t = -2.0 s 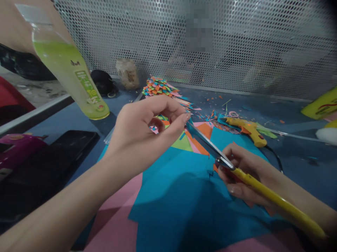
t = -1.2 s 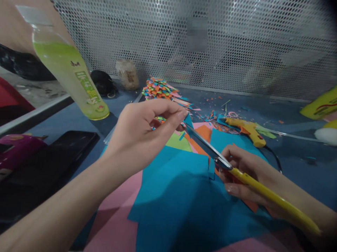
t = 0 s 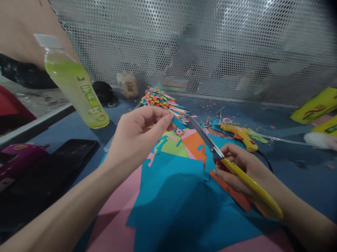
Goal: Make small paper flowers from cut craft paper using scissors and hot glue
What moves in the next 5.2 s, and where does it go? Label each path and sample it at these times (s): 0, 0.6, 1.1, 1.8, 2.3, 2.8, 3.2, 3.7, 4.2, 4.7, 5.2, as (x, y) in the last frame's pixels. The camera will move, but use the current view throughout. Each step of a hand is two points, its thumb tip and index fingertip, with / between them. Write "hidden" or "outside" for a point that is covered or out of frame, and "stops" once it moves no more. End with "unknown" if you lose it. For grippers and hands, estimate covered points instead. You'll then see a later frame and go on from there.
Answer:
scissors with red and yellow handles: (222, 158) (229, 155) (224, 159) (224, 163) (221, 165) (223, 165) (223, 165) (220, 153) (213, 160) stops
yellow hot glue gun: (240, 134) (240, 134) (240, 134) (240, 134) (240, 134) (240, 134) (240, 134) (240, 134) (240, 134) (240, 131) (246, 119)
small blue paper cutout: (177, 122) (188, 135) (183, 127) (192, 131) (191, 134) (191, 135) (192, 134) (184, 129) (183, 131) (189, 142) (189, 141)
left hand: (173, 117)/(174, 124) (189, 135)/(180, 135) (185, 131)/(185, 128) (189, 134)/(185, 125) (191, 136)/(186, 125) (191, 136)/(186, 126) (189, 136)/(186, 126) (183, 133)/(180, 123) (183, 133)/(181, 134) (190, 146)/(188, 144) (192, 146)/(188, 142)
right hand: (210, 173)/(221, 163) (214, 164)/(226, 152) (210, 172)/(220, 157) (210, 176)/(218, 163) (210, 174)/(219, 165) (211, 176)/(221, 168) (210, 176)/(222, 168) (214, 161)/(226, 155) (229, 147)/(228, 146) (231, 134)/(247, 134) (244, 126)/(252, 124)

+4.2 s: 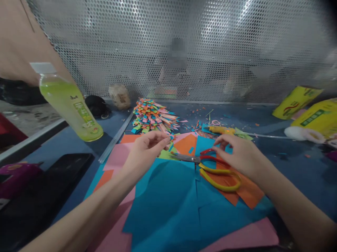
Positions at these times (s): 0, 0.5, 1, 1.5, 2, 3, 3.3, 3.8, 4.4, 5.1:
yellow hot glue gun: (225, 132) (227, 132) (230, 121) (215, 123) stops
small blue paper cutout: (172, 138) (178, 147) (178, 146) (178, 145) (176, 144) (176, 144) stops
left hand: (171, 139)/(170, 141) (179, 151)/(177, 149) (181, 150)/(177, 147) (180, 148)/(172, 144) (179, 147)/(171, 145) (178, 147)/(169, 145) (177, 146)/(169, 144) (181, 149)/(168, 147) (179, 145)/(167, 146) (177, 146)/(166, 146)
right hand: (216, 148)/(215, 147) (219, 135)/(234, 134) (228, 127)/(236, 125) (214, 139)/(224, 124) stops

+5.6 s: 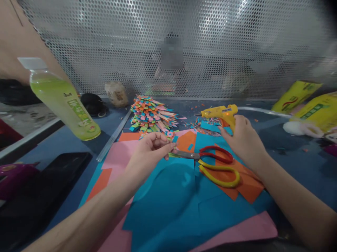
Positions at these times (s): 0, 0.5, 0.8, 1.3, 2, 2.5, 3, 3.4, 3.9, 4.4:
yellow hot glue gun: (223, 114) (226, 130) (229, 130) stops
small blue paper cutout: (175, 140) (176, 142) (182, 149) (190, 156) (195, 148) (195, 146) (196, 142) (197, 142) (197, 144) (197, 147)
small pink paper flower with blue center: (170, 134) (170, 134) (170, 134) (170, 134) (170, 134) (170, 134) (169, 132) (171, 131) (193, 153) (192, 151)
left hand: (179, 144)/(167, 145) (179, 145)/(168, 145) (184, 154)/(174, 149) (190, 160)/(171, 143) (160, 133)/(152, 128) (164, 136)/(163, 128) (169, 134)/(166, 128) (171, 129)/(166, 125) (191, 146)/(183, 140) (192, 154)/(184, 147)
right hand: (220, 128)/(230, 121) (223, 132)/(236, 131) (205, 138)/(203, 134) (193, 158)/(191, 170) (198, 150)/(200, 152) (197, 148)/(198, 153) (201, 146)/(201, 150) (200, 145)/(200, 146) (197, 150)/(195, 153) (199, 152)/(198, 152)

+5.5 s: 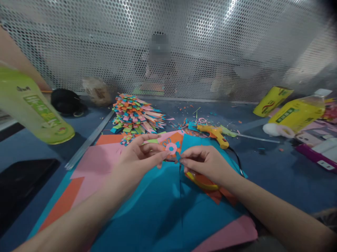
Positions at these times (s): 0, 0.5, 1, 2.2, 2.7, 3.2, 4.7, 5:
small pink paper flower with blue center: (172, 149) (172, 150) (174, 152) (175, 154) (173, 152) (174, 152) (174, 157) (174, 157)
left hand: (170, 153)/(159, 139) (171, 154)/(159, 138) (174, 155)/(161, 140) (174, 156)/(162, 140) (172, 155)/(160, 141) (173, 155)/(161, 142) (177, 160)/(168, 145) (177, 161)/(168, 145)
right hand: (179, 161)/(179, 164) (179, 164)/(179, 164) (179, 165)/(178, 166) (179, 164)/(179, 171) (179, 164)/(175, 167) (178, 165)/(179, 167) stops

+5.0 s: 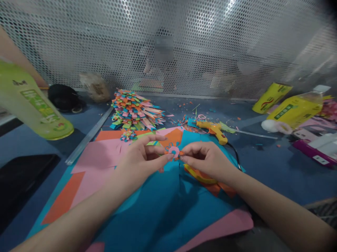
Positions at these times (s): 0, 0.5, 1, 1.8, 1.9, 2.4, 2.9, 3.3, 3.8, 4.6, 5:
small pink paper flower with blue center: (174, 152) (174, 153) (175, 155) (177, 154) (177, 154) (173, 150) (171, 148) (179, 155) (181, 150) (174, 147) (149, 134)
left hand: (176, 155)/(168, 140) (177, 155)/(168, 140) (178, 157)/(169, 139) (178, 156)/(168, 135) (178, 155)/(168, 136) (175, 150)/(166, 136) (175, 149)/(168, 135) (178, 158)/(170, 142) (173, 149)/(168, 134) (171, 148)/(167, 147) (148, 133)/(145, 134)
right hand: (180, 160)/(178, 162) (182, 159)/(179, 162) (183, 159)/(181, 163) (179, 158)/(186, 163) (179, 158)/(185, 163) (176, 165)/(183, 167) (182, 153)/(184, 163) (177, 160)/(185, 165) (180, 154)/(194, 162) (184, 148)/(184, 156) (197, 156)/(189, 153)

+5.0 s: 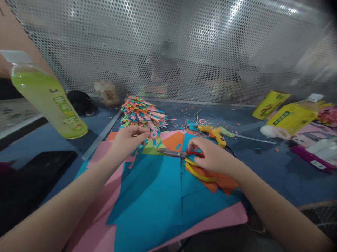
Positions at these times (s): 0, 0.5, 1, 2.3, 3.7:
left hand: (154, 133)/(151, 135) (162, 145)/(165, 133) (167, 146)/(167, 137) (176, 143)/(186, 125) (172, 134)/(172, 123)
right hand: (197, 156)/(190, 153) (200, 166)/(194, 155) (197, 165)/(193, 155) (207, 163)/(196, 156) (205, 159)/(194, 151)

